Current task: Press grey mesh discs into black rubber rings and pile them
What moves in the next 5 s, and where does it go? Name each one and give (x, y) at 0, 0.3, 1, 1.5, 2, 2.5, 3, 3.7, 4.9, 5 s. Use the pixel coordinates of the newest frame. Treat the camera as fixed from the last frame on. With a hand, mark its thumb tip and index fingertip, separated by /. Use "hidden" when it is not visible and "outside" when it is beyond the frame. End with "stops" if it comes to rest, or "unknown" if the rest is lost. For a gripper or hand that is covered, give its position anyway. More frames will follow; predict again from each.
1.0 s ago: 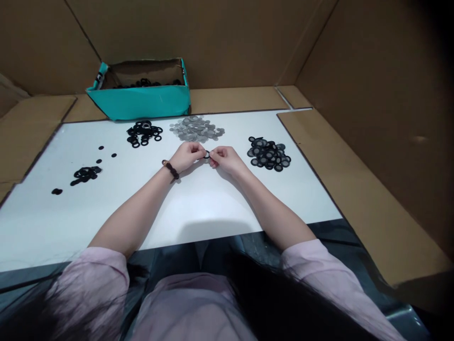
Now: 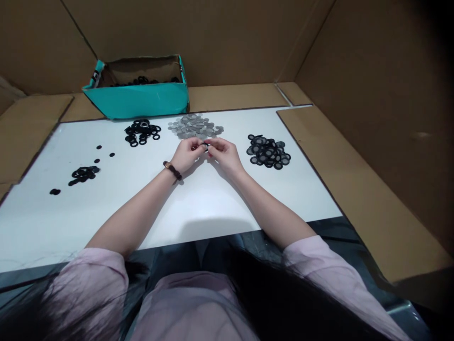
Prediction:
black rubber ring with mesh disc: (206, 148) (205, 146) (209, 147) (208, 146) (209, 149) (207, 143) (206, 146) (208, 147) (215, 156) (229, 143)
left hand: (206, 147)/(201, 151) (206, 148)/(200, 151) (206, 147)/(204, 150) (207, 149)/(203, 149) (207, 150)/(205, 153) (206, 144)/(204, 148) (207, 148)/(205, 151) (208, 152)/(209, 153) (215, 157)/(210, 158) (201, 144)/(197, 145)
right hand: (206, 146)/(204, 143) (204, 146)/(202, 143) (206, 147)/(211, 151) (204, 148)/(209, 152) (208, 149)/(212, 152) (206, 144)/(208, 141) (208, 149)/(200, 144) (210, 151)/(202, 146) (219, 151)/(211, 154) (236, 142)/(228, 142)

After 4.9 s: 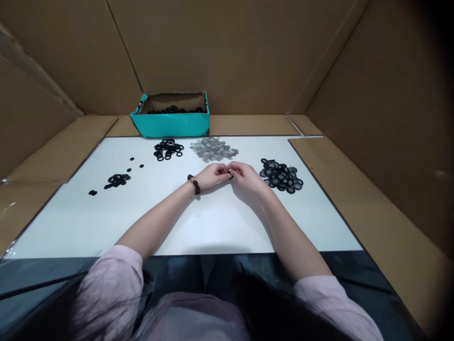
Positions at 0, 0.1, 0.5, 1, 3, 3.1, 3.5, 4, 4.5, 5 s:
black rubber ring with mesh disc: (231, 174) (244, 164) (293, 171) hidden hidden hidden hidden hidden hidden hidden
black rubber ring: hidden hidden hidden (218, 160) (223, 167) (224, 169) (225, 168) (224, 170) stops
left hand: (231, 175)/(226, 176) (219, 163)/(215, 164) (163, 152)/(159, 152) (216, 161)/(215, 158) (220, 169)/(222, 168) (220, 169)/(221, 171) (221, 170)/(221, 173) stops
right hand: (235, 171)/(228, 173) (251, 164)/(243, 163) (296, 171)/(290, 170) (221, 160)/(223, 165) unknown

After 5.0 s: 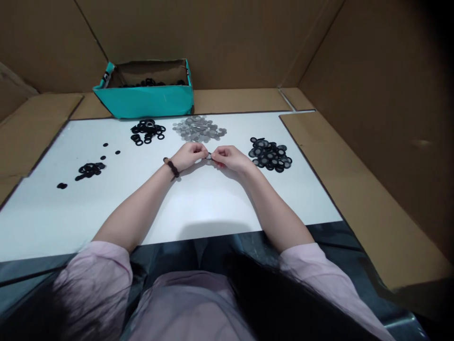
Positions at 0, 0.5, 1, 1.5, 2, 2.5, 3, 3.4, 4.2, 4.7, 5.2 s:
black rubber ring: (209, 156) (210, 159) (207, 156) (208, 158) (207, 154) (207, 156) (206, 149) (208, 154) (207, 147) (206, 146) (206, 150)
grey mesh disc: (209, 156) (210, 159) (207, 156) (208, 158) (207, 154) (207, 156) (206, 149) (208, 154) (207, 148) (206, 147) hidden
right hand: (205, 156)/(212, 161) (204, 153)/(215, 162) (205, 156)/(213, 162) (203, 152)/(214, 162) (205, 150)/(214, 159) (206, 151)/(213, 160) (203, 149)/(209, 153) (208, 151)/(212, 157) (206, 143)/(211, 154) (208, 147)/(210, 145) (207, 152)/(200, 147)

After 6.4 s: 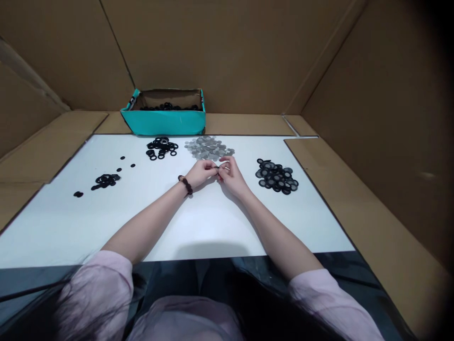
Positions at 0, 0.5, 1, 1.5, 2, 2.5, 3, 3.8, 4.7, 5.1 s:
black rubber ring: (217, 169) (217, 170) (263, 167) hidden hidden hidden hidden hidden hidden hidden
left hand: (220, 173)/(217, 173) (219, 173)/(217, 174) (177, 150)/(177, 153) (154, 149)/(154, 152) (223, 171)/(224, 171) (197, 152)/(199, 152) (202, 154)/(203, 155) (200, 154)/(203, 154) stops
right hand: (217, 169)/(218, 164) (218, 169)/(214, 170) (261, 168)/(260, 167) (260, 161)/(258, 160) (220, 164)/(225, 166) (226, 158)/(230, 163) stops

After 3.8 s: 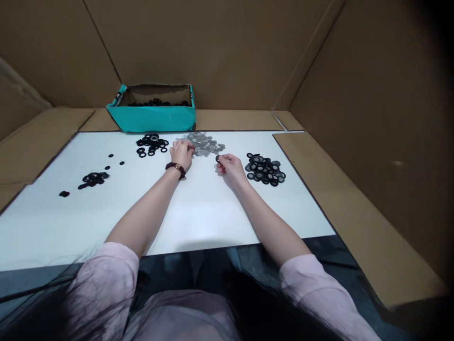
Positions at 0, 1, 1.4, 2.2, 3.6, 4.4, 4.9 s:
black rubber ring: (218, 159) (218, 159) (218, 159) (215, 161) (215, 167) (213, 163) (214, 168)
grey mesh disc: hidden (195, 148) (194, 147) (213, 162) (214, 168) (213, 164) (214, 168)
left hand: (191, 150)/(194, 151) (192, 149)/(196, 150) (192, 148)/(195, 147) (211, 163)/(213, 162) (212, 163)/(213, 167) (212, 158)/(210, 164) (214, 167)/(212, 171)

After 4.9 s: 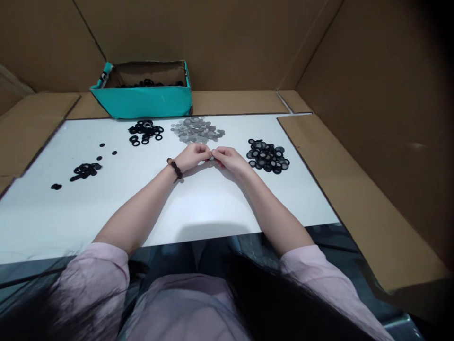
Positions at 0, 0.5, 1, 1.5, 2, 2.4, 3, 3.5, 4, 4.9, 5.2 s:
right hand: (210, 150)/(218, 160) (210, 147)/(218, 158) (212, 152)/(218, 161) (213, 155)/(218, 163) (213, 150)/(217, 159) (214, 153)/(217, 159) (212, 149)/(215, 156) (211, 151)/(213, 147) (212, 152)/(209, 145) (212, 156)/(205, 148) (213, 153)/(209, 147)

